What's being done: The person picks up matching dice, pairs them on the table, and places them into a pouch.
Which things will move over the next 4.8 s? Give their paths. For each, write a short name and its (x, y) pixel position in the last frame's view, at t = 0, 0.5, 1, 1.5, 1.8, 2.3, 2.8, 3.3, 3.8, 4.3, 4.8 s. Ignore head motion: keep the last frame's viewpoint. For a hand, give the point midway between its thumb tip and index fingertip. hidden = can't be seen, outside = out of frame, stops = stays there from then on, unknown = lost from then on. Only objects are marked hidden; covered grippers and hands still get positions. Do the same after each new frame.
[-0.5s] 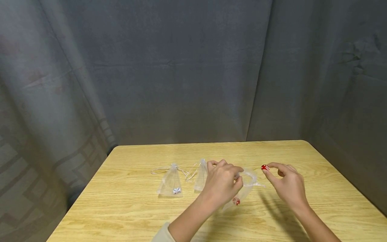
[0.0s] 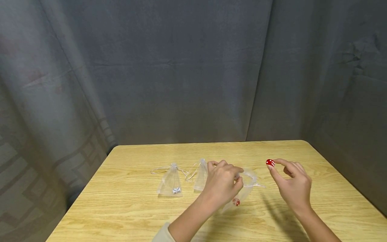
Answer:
red die with white pips: (270, 163) (265, 166) (253, 173) hidden hidden hidden hidden hidden hidden hidden hidden
left hand: (245, 178) (245, 179) (245, 179) (244, 178) (243, 177) (242, 175) (241, 175) (241, 175) (242, 173) (239, 169) (236, 171)
right hand: (276, 166) (271, 170) (259, 177) (262, 175) (265, 172) (261, 178) (261, 185) (261, 186) (269, 180) (273, 175) (281, 170)

